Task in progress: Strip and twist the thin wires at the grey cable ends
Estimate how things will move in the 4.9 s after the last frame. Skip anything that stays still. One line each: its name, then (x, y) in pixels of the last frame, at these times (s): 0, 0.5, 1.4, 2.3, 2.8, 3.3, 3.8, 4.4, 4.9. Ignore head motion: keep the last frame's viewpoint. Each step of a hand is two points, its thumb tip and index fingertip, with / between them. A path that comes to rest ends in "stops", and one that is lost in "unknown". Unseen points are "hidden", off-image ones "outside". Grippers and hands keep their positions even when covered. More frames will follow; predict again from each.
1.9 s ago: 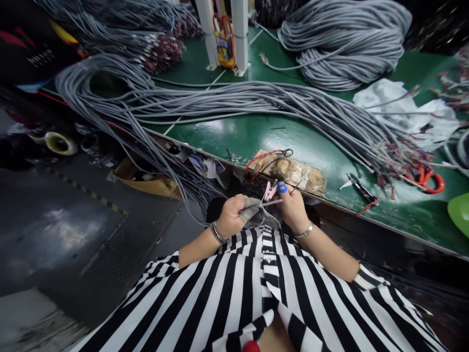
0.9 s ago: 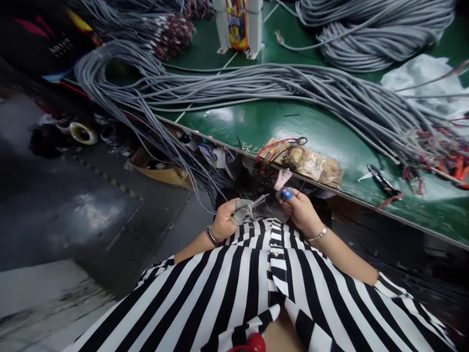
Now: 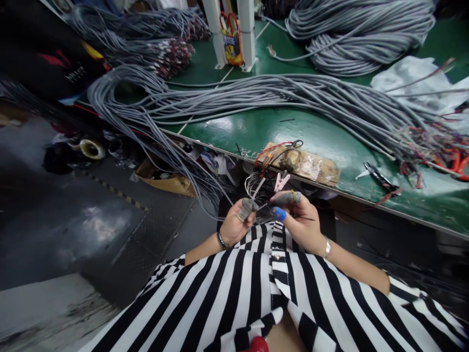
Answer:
grey cable with thin inner wires: (253, 200) (253, 205) (254, 206) (245, 204) (257, 226) (260, 221) (265, 202) (271, 209) (268, 218)
left hand: (251, 205)/(252, 209) (246, 208)/(244, 220) (247, 212)/(250, 217) (242, 206)/(244, 217) (250, 229)/(253, 233) (257, 223)/(258, 225) (261, 207)/(259, 207) (268, 216)/(267, 221) (269, 227)/(267, 220)
right hand: (275, 212)/(275, 201) (270, 209)/(272, 215) (266, 204)/(273, 197) (269, 221)/(263, 208) (269, 229)/(266, 233) (299, 191)/(304, 202) (275, 219)/(275, 200) (277, 208)/(282, 202) (290, 201)/(295, 201)

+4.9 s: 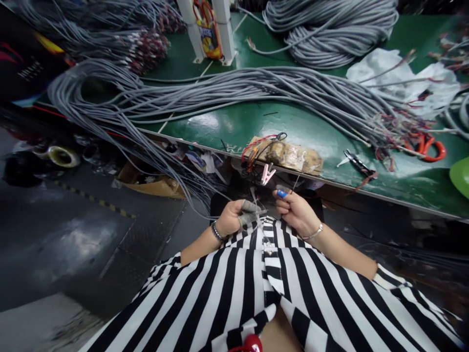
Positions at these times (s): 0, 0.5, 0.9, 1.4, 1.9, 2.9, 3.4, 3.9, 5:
grey cable with thin inner wires: (257, 211) (256, 191) (257, 185) (263, 189) (254, 202) (249, 208) (258, 189) (263, 188) (236, 190)
left hand: (258, 220)/(256, 214) (256, 198)/(253, 191) (254, 189)/(254, 186) (263, 196)/(263, 192) (254, 214)/(254, 206) (249, 216)/(247, 210) (258, 197)/(257, 191) (264, 196)/(262, 192) (232, 195)/(238, 201)
right hand: (278, 193)/(282, 192) (273, 173)/(264, 183) (275, 165)/(267, 181) (273, 162)/(267, 178) (280, 169)/(268, 182) (281, 169)/(271, 188) (277, 165)/(268, 183) (274, 162)/(269, 180) (269, 195)/(267, 194)

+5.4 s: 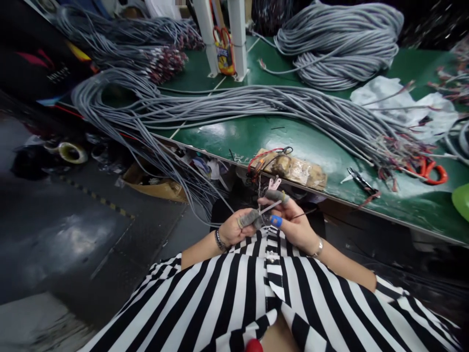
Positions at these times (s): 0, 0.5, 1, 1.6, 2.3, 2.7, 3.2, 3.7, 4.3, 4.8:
grey cable with thin inner wires: (262, 211) (262, 222) (257, 224) (265, 195) (269, 200) (268, 204) (248, 221) (257, 225) (262, 199) (266, 197)
left hand: (256, 217)/(257, 220) (259, 223)/(261, 223) (251, 228)/(254, 227) (263, 196)/(261, 196) (268, 201)/(262, 204) (265, 204)/(263, 206) (243, 221)/(245, 221) (253, 225)/(251, 229) (256, 199)/(258, 200) (264, 196)/(261, 201)
right hand: (271, 217)/(267, 196) (274, 226)/(272, 229) (283, 195)/(290, 204) (280, 176)/(276, 191) (280, 176)/(274, 189) (286, 178)/(273, 190) (282, 205)/(280, 211) (266, 221)/(266, 225) (283, 180)/(273, 194) (282, 174)/(271, 187)

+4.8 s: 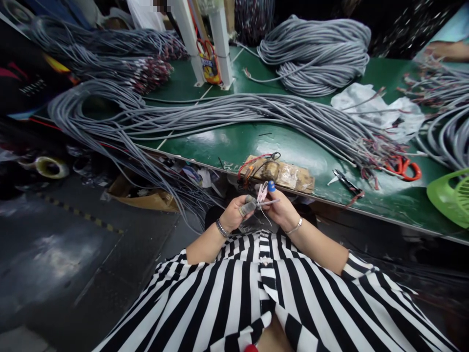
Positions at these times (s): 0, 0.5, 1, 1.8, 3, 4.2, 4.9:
grey cable with thin inner wires: (257, 204) (257, 210) (242, 227) (244, 217) (246, 220) (252, 225) (254, 225)
left hand: (254, 204)/(252, 208) (253, 211)/(252, 214) (237, 228)/(238, 229) (244, 222)/(241, 225) (250, 220)/(251, 221) (253, 224)/(248, 230) (256, 231)/(250, 233)
right hand: (270, 180)/(262, 194) (278, 185)/(265, 198) (267, 197)/(262, 207) (254, 223)/(251, 217) (271, 215)/(277, 215) (262, 226)/(275, 228) (261, 222)/(262, 216)

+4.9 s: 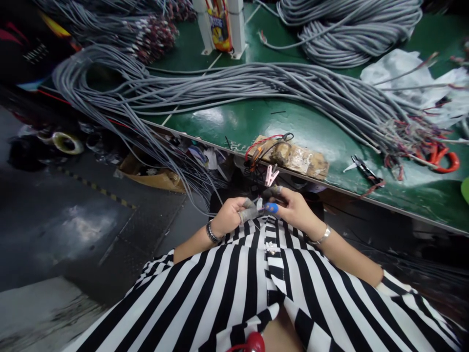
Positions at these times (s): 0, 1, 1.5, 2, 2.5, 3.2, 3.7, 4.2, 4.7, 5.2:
grey cable with thin inner wires: (259, 208) (256, 206) (256, 207) (257, 200) (253, 204) (252, 199) (253, 203) (241, 196) (246, 199) (245, 197)
small black wire cutters: (366, 171) (366, 171) (366, 171) (366, 171) (366, 171) (303, 193) (268, 202) (267, 200) (263, 201) (263, 202)
left hand: (261, 214)/(254, 215) (257, 205)/(253, 208) (255, 214)/(255, 207) (254, 207)/(254, 206) (251, 209)/(254, 205) (249, 202)/(249, 207) (253, 206)/(252, 209) (239, 196)/(242, 207) (242, 196)/(247, 212) (244, 200)/(248, 209)
right hand: (267, 206)/(267, 200) (267, 214)/(265, 216) (273, 203)/(275, 208) (267, 213)/(273, 221) (294, 199)/(290, 199) (307, 198)/(305, 195) (277, 208)/(280, 210) (268, 205)/(268, 200) (264, 203)/(260, 200) (266, 203)/(266, 205)

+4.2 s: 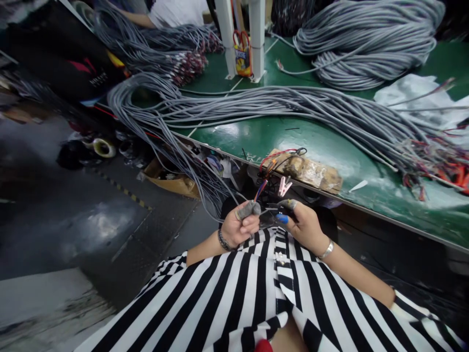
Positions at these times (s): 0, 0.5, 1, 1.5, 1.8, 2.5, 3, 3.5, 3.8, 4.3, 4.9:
grey cable with thin inner wires: (255, 202) (259, 206) (259, 204) (271, 215) (269, 214) (262, 206) (263, 206) (266, 212) (266, 213) (267, 214) (265, 218)
small black wire cutters: (279, 209) (276, 209) (276, 210) (285, 208) (283, 207) (279, 208) (278, 209) (277, 214) (278, 215) (276, 216) (274, 222)
left hand: (253, 202)/(255, 213) (256, 203)/(260, 218) (258, 207)/(261, 216) (274, 223)/(269, 219) (268, 218)/(265, 221) (260, 208)/(258, 213) (261, 209)/(260, 215) (266, 215)/(265, 219) (267, 215)/(265, 219) (267, 219)/(265, 222) (270, 223)/(263, 227)
right hand: (281, 214)/(280, 209) (276, 212)/(273, 209) (278, 212)/(278, 213) (275, 216)/(280, 214) (278, 215)/(277, 213) (287, 214)/(283, 208) (284, 213)/(282, 210) (285, 218)/(281, 217) (283, 219)/(281, 220) (284, 221)/(286, 227) (274, 224)/(280, 230)

